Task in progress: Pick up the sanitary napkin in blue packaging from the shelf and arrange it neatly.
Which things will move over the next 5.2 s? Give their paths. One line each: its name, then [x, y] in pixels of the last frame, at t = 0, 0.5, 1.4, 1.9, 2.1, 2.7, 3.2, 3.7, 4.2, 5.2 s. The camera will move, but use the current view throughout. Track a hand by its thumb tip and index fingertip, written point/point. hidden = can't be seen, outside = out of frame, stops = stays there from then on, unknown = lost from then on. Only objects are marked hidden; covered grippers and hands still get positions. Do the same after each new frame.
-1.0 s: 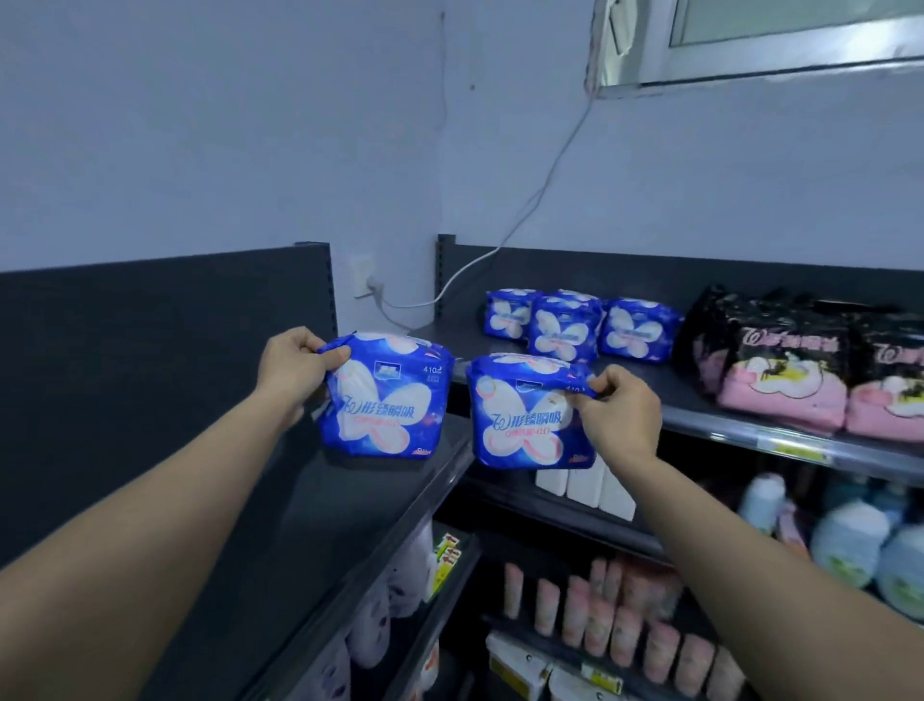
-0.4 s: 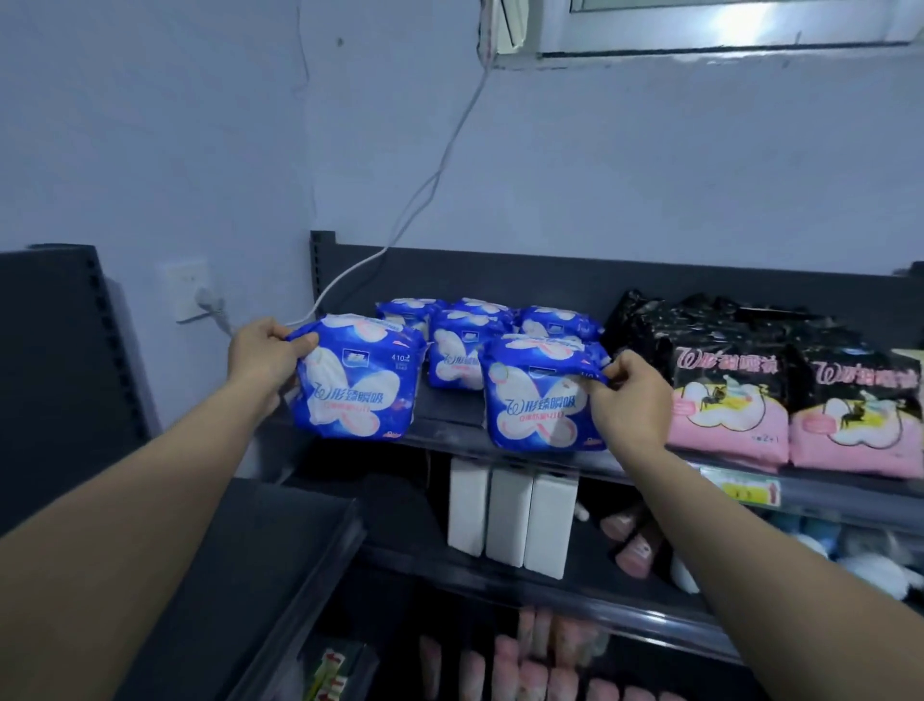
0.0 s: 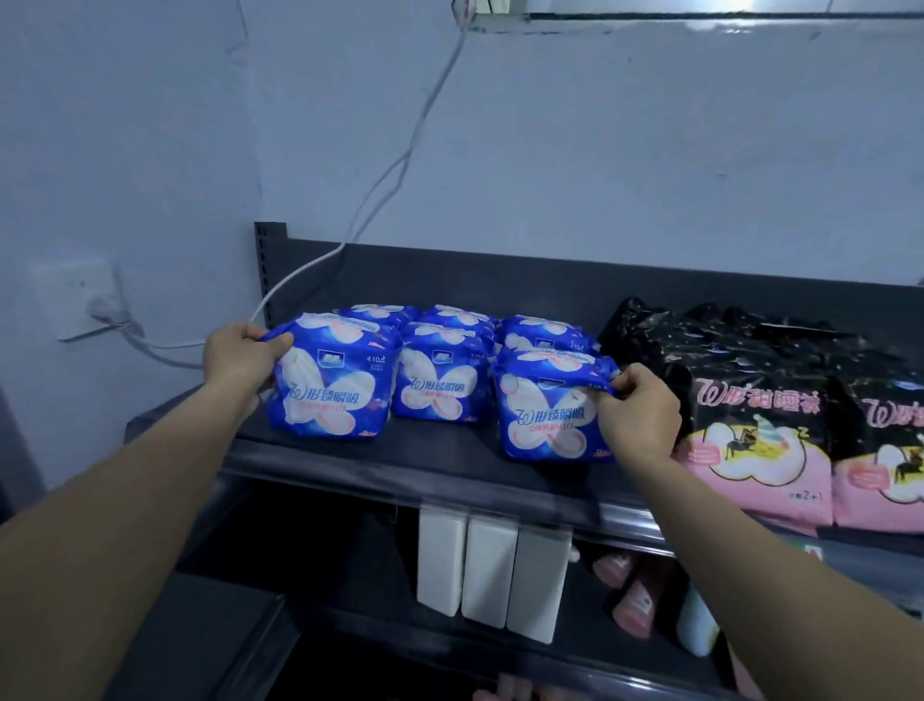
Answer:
blue sanitary napkin pack: [332, 377] [328, 362] [350, 358] [338, 376] stops
blue sanitary napkin pack: [554, 406] [538, 382] [535, 383] [550, 396] stops
left hand: [287, 335]/[269, 342] [292, 327]/[281, 330] [342, 370]/[318, 343] [213, 518]/[167, 478] [11, 699]/outside unknown
right hand: [602, 391]/[612, 395] [580, 381]/[586, 382] [552, 397]/[578, 359] [463, 491]/[471, 438] [367, 576]/[379, 501] unknown

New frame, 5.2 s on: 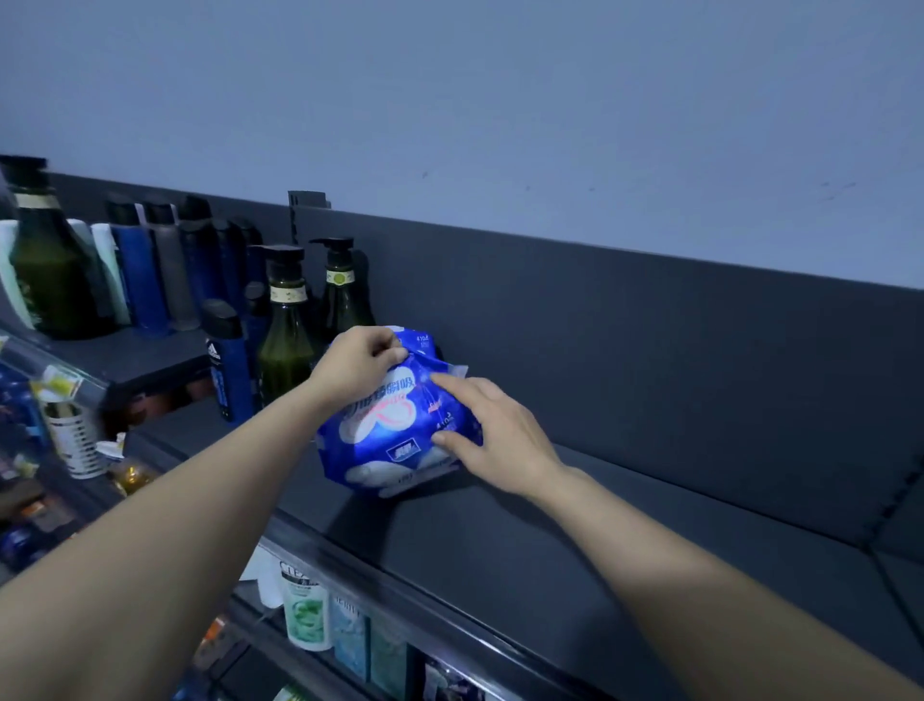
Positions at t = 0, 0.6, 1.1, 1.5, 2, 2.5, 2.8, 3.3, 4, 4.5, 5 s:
blue sanitary napkin pack: [419, 344] [403, 398] [456, 405] [576, 425] outside outside hidden hidden hidden hidden hidden
blue sanitary napkin pack: [396, 425] [506, 449] [535, 459] [691, 504] outside hidden hidden hidden hidden hidden hidden
left hand: [403, 349]/[392, 369] [389, 396]/[370, 361] [441, 380]/[436, 377] [544, 395]/[540, 398] [841, 470]/[836, 474] outside unknown
right hand: [431, 435]/[435, 368] [554, 439]/[575, 440] [576, 466]/[612, 475] [740, 517]/[797, 554] outside unknown

